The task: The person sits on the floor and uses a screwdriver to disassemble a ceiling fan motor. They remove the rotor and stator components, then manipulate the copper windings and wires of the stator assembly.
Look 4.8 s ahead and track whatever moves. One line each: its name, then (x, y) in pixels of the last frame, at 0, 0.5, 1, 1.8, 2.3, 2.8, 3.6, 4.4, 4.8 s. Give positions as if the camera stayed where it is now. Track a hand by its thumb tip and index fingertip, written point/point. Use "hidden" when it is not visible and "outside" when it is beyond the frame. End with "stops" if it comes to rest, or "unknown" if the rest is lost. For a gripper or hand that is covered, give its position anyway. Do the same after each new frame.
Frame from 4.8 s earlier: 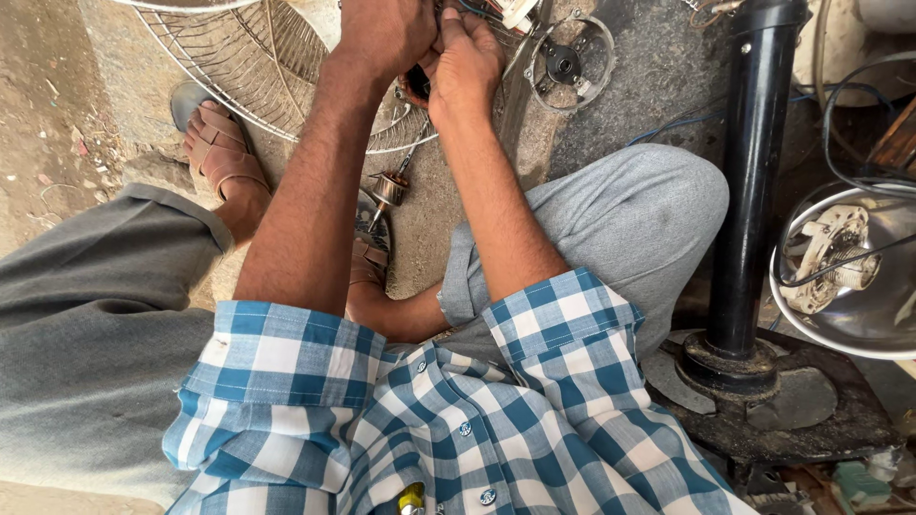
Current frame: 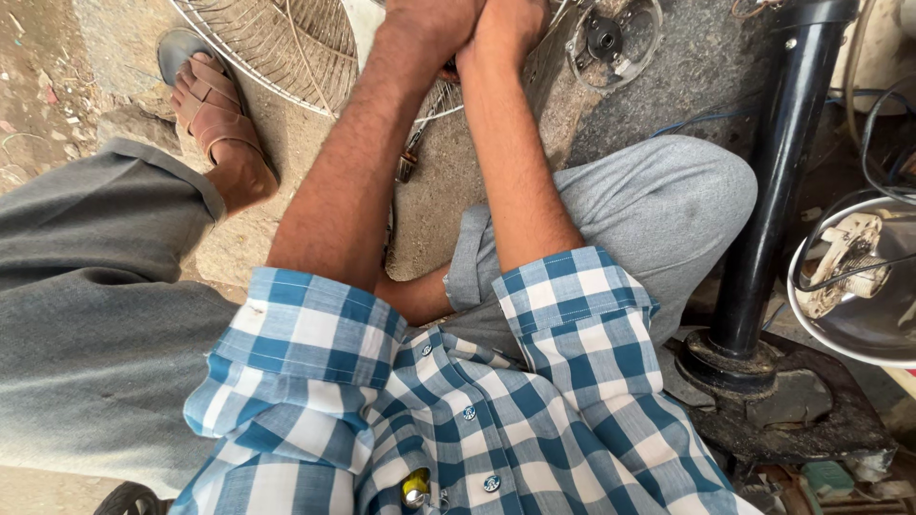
copper-wound stator with colored wires: (451, 69) (455, 58) (460, 45) (456, 38) (458, 36) (465, 35) (453, 193) (407, 370) (413, 344)
gray metal motor housing with gearbox: hidden hidden hidden outside outside outside (458, 64) stops

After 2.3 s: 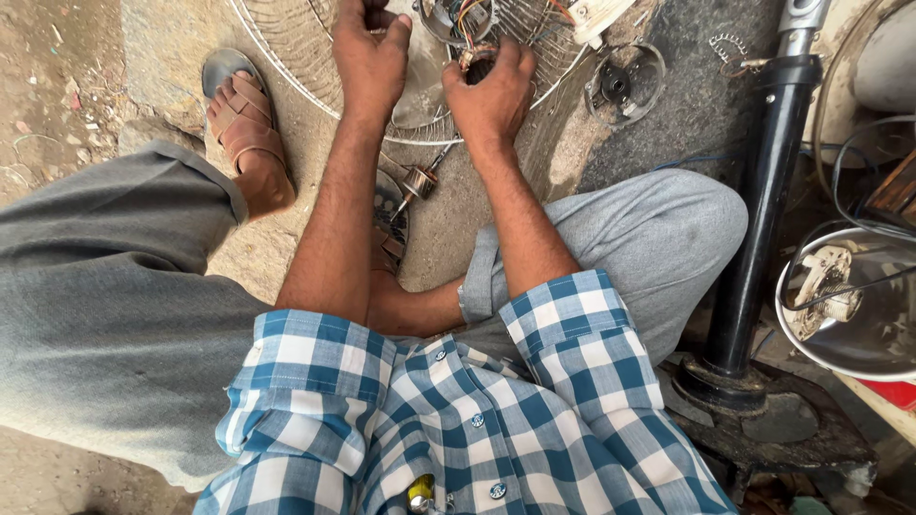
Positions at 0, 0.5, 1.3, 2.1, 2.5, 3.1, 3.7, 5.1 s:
copper-wound stator with colored wires: (479, 66) (489, 63) (492, 176) (470, 301) (474, 282) (468, 283) (470, 279) (560, 173)
gray metal motor housing with gearbox: (457, 16) (464, 6) (487, 71) stops
left hand: (401, 22)/(386, 1) outside (390, 63)/(383, 28) (421, 369)/(429, 290) (425, 333)/(435, 266) (480, 342)/(448, 202) (467, 333)/(447, 230) (518, 312)/(495, 162)
right hand: (451, 68)/(508, 39) (461, 69)/(507, 33) (508, 190)/(498, 110) (455, 307)/(484, 217) (454, 300)/(481, 197) (490, 302)/(520, 165) (529, 305)/(506, 192) (590, 123)/(606, 41)

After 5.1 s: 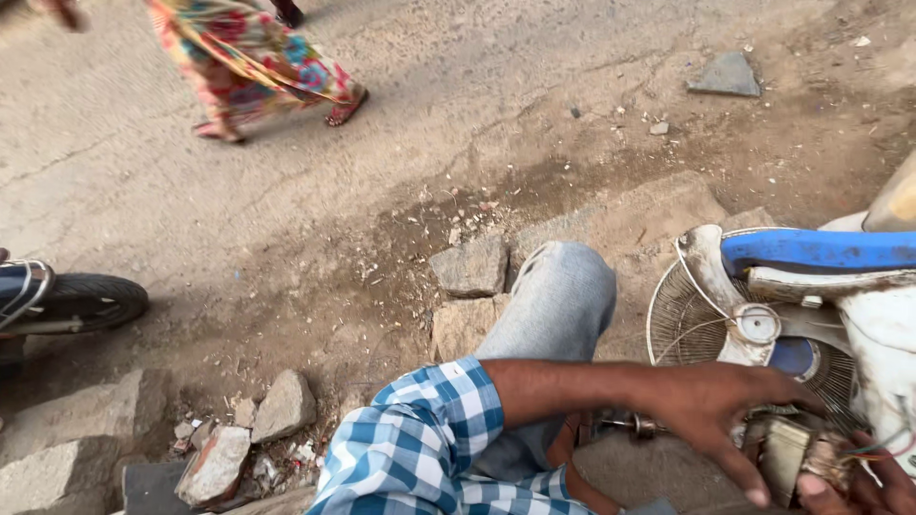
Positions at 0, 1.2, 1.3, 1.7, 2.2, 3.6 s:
copper-wound stator with colored wires: (794, 461) outside outside outside outside outside
left hand: (750, 492)/(819, 407) outside outside (719, 486)/(746, 467) outside outside
right hand: (809, 463)/(852, 434) outside outside outside outside outside

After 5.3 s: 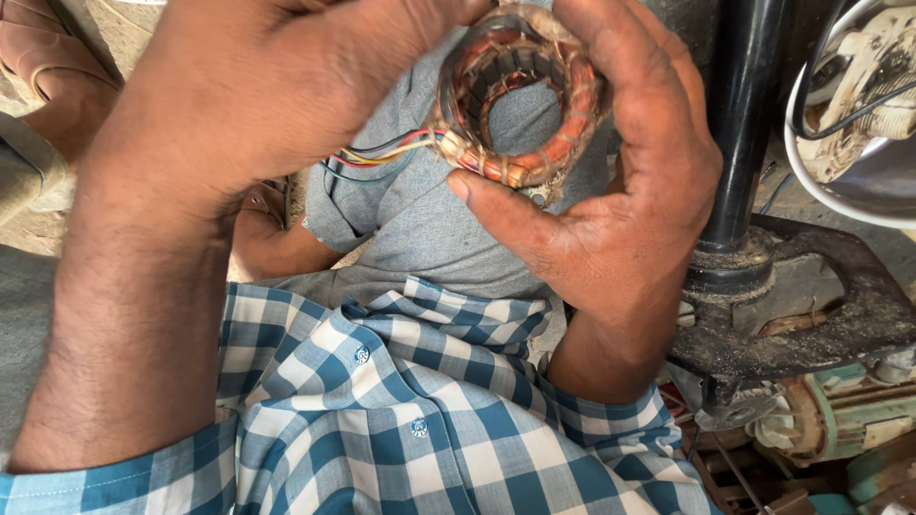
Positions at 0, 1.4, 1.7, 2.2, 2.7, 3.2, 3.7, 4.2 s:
copper-wound stator with colored wires: (518, 103) (612, 190) (628, 197) (657, 191) (808, 318) (808, 318) (808, 318) (637, 175)
left hand: (446, 14)/(457, 13) (272, 161)/(258, 87) (278, 158)/(268, 99) (292, 159)/(286, 104) (308, 119)/(302, 51) (322, 89)/(306, 26) (315, 114)/(301, 37) (338, 159)/(306, 66)
right hand: (461, 180)/(580, 33) (506, 239)/(662, 89) (530, 231)/(673, 106) (530, 228)/(728, 97) (676, 343)/outside unknown

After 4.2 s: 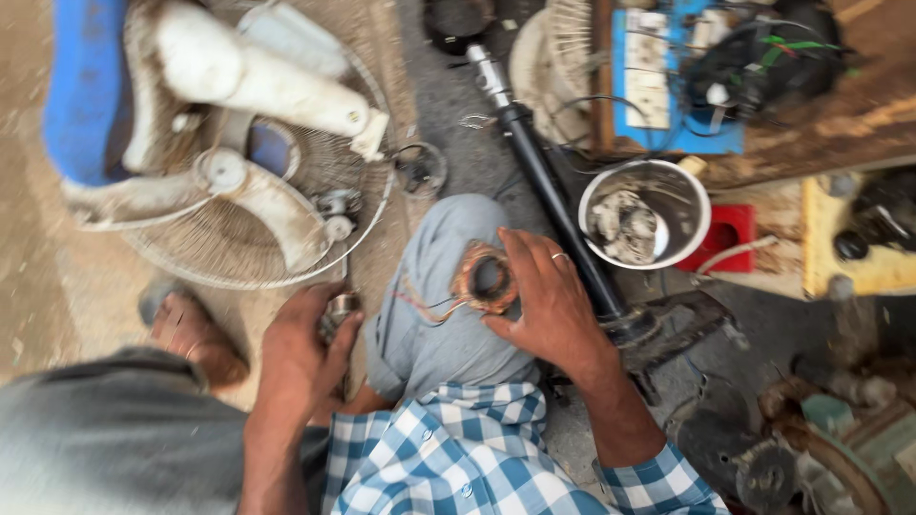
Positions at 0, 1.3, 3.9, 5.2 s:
copper-wound stator with colored wires: (487, 279) (451, 92) hidden (420, 212)
left hand: (357, 316)/(340, 285) (309, 309)/(283, 280) unknown
right hand: (489, 324)/(508, 230) (431, 119)/(469, 64) (470, 107)/(475, 65) (429, 317)/(418, 314)

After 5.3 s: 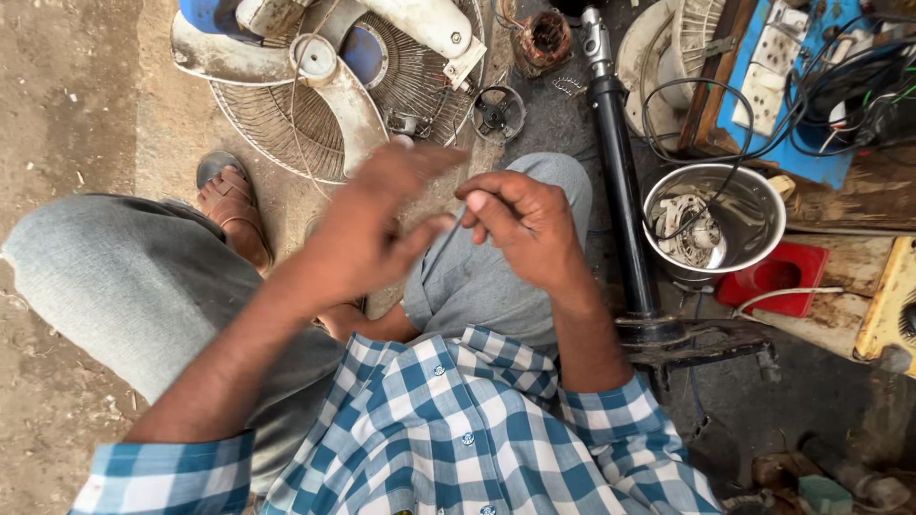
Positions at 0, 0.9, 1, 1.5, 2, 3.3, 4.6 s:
copper-wound stator with colored wires: (545, 40) (539, 55) (539, 55) (347, 158) (291, 230) (254, 254) (315, 233)
thin whitish string: hidden hidden hidden (185, 363) (191, 393) (235, 398) (240, 389)
left hand: (433, 212)/(438, 157) (55, 332)/(65, 324) (74, 349)/(83, 349) (207, 320)/(192, 321) (206, 351)/(205, 361) (255, 354)/(252, 370) (259, 347)/(257, 358)
right hand: (473, 197)/(462, 191) (514, 85)/(566, 32) (517, 81)/(568, 32) (353, 207)/(353, 106) (312, 262)/(273, 184) (274, 285)/(240, 192) (329, 272)/(335, 177)

